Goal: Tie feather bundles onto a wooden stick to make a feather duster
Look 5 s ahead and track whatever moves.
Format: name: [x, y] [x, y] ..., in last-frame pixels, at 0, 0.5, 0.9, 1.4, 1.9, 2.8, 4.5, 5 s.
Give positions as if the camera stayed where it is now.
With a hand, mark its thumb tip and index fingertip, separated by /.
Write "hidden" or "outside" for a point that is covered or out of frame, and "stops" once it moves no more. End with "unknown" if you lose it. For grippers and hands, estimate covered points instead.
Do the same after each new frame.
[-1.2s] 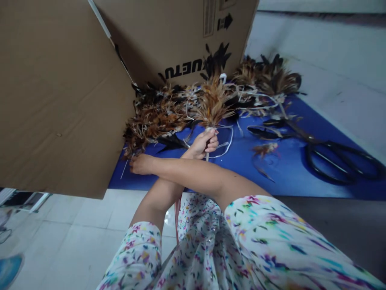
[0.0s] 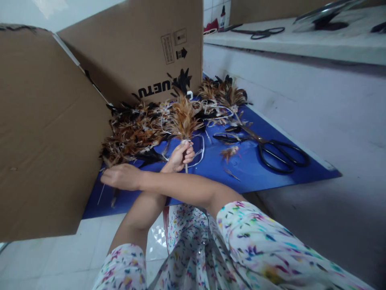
feather duster on wooden stick: [184, 122] [182, 119] [172, 119] [162, 116] [166, 114] [173, 114] hidden [179, 122]
small brown feather bundle: [107, 164] [146, 134] [181, 128] [179, 128] [183, 128] [181, 130] hidden hidden
white binding string: [203, 151] [202, 144] [200, 160] [197, 162] [194, 164] [195, 164] hidden [202, 148]
left hand: [191, 140]/[192, 145] [186, 142]/[186, 140] [184, 137]/[186, 141] [170, 135]/[178, 139] [171, 135]/[178, 137] [183, 135]/[181, 141] unknown
right hand: [108, 178]/[107, 182] [154, 145]/[154, 135] [188, 133]/[189, 129] [186, 136]/[186, 129] [183, 139]/[185, 140] [180, 140]/[185, 141] [164, 146]/[161, 147] [133, 159]/[129, 161]

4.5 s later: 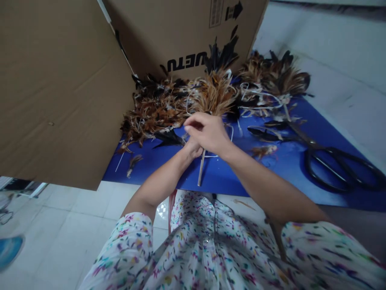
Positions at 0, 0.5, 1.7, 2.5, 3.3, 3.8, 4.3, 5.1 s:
feather duster on wooden stick: hidden [210, 103] [211, 102] [214, 101] [214, 99] [215, 97] [216, 96] [214, 93]
small brown feather bundle: hidden [144, 128] [202, 134] [209, 119] [209, 117] [210, 115] [211, 115] hidden
white binding string: hidden [229, 138] [214, 155] [220, 153] [219, 154] [220, 154] [219, 154] [223, 152]
right hand: [189, 127]/[184, 127] [151, 137]/[147, 138] [200, 145]/[203, 143] [208, 126]/[209, 128] [208, 125]/[211, 128] [209, 124]/[215, 126] [210, 123]/[216, 126] [214, 121]/[212, 126]

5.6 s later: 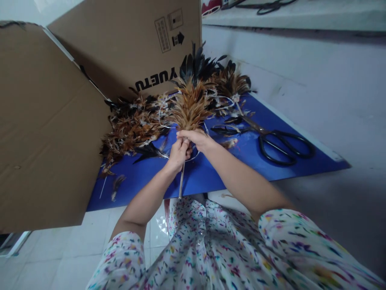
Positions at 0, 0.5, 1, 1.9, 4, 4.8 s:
feather duster on wooden stick: [191, 109] [197, 105] [194, 102] [191, 105] [178, 115] [174, 114]
small brown feather bundle: hidden hidden hidden hidden [151, 139] [171, 152]
white binding string: [195, 156] [171, 127] [168, 127] [165, 129] [190, 161] [190, 160]
left hand: [192, 137]/[188, 142] [185, 137]/[190, 140] [183, 137]/[194, 143] [191, 140]/[195, 145] [186, 143]/[179, 143] [180, 134]/[180, 141]
right hand: [177, 133]/[179, 137] [180, 125]/[181, 133] [179, 126]/[178, 136] [178, 132]/[179, 143] [147, 135]/[146, 136] [181, 150]/[176, 150]

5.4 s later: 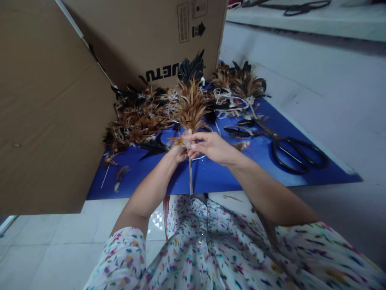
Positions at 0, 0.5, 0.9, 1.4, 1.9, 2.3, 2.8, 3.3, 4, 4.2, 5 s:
small brown feather bundle: [182, 142] [186, 125] [191, 123] [191, 121] hidden hidden hidden hidden hidden hidden hidden
small brown feather bundle: hidden hidden hidden hidden hidden hidden [147, 134] [147, 133] [179, 119] [184, 119] hidden
dark feather bundle: hidden hidden hidden hidden hidden hidden hidden hidden [170, 95] [185, 98] [206, 108]
white binding string: [201, 157] [204, 155] [206, 154] [207, 153] [207, 154] [207, 153] [203, 156] [199, 159] [208, 150] stops
left hand: [195, 130]/[191, 142] [195, 134]/[191, 138] [195, 132]/[193, 137] [197, 126]/[198, 138] [196, 128]/[199, 137] [197, 133]/[191, 138] unknown
right hand: [187, 147]/[185, 143] [188, 133]/[190, 134] [193, 133]/[197, 133] [193, 132]/[198, 132] [195, 130]/[199, 128] [177, 127]/[175, 127] [156, 138]/[152, 137] [156, 135]/[151, 135] [179, 125]/[182, 115] [186, 126]/[188, 118] [196, 128]/[199, 119]

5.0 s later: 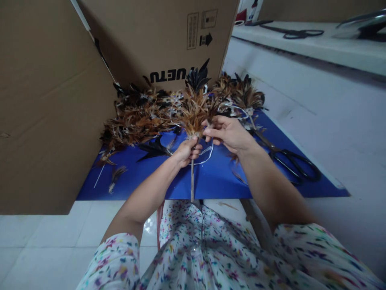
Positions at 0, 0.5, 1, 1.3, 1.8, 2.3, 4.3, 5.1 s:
feather duster on wooden stick: [194, 114] [195, 115] [196, 115] [196, 115] [198, 111] [200, 110] [231, 91] [237, 96]
dark feather bundle: [212, 114] [221, 128] [227, 128] [230, 129] [204, 122] [195, 125] hidden hidden
white binding string: [209, 157] [209, 157] [210, 156] [210, 155] [211, 155] [211, 155] [190, 124] [192, 123]
left hand: [199, 135]/[201, 142] [201, 135]/[200, 144] [200, 135]/[196, 144] [201, 136]/[197, 144] [204, 135]/[204, 141] [207, 141]/[202, 143] [224, 150]/[214, 142] [219, 135]/[223, 143]
right hand: [201, 133]/[204, 124] [208, 120]/[205, 130] [208, 131]/[209, 129] [212, 133]/[213, 130] [190, 135]/[192, 131] [193, 140]/[191, 135] [203, 122]/[203, 132] [212, 123]/[199, 135]

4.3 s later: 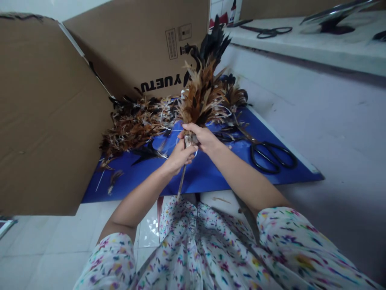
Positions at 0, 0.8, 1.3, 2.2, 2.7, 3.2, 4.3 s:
feather duster on wooden stick: [198, 98] [207, 101] [200, 107] [185, 117] [182, 119] [179, 120] [187, 117]
small brown feather bundle: hidden hidden hidden hidden [138, 137] [141, 139] [200, 123]
white binding string: [170, 129] [173, 127] [172, 129] [191, 148] [189, 156] [188, 163] [197, 152]
left hand: [200, 148]/[193, 142] [198, 136]/[202, 142] [202, 145]/[199, 150] [193, 140]/[185, 147] unknown
right hand: [181, 126]/[182, 134] [189, 125]/[180, 137] [186, 131]/[188, 142] [197, 115]/[203, 110] [146, 140]/[143, 142] [149, 142]/[147, 141] [189, 129]/[193, 126]

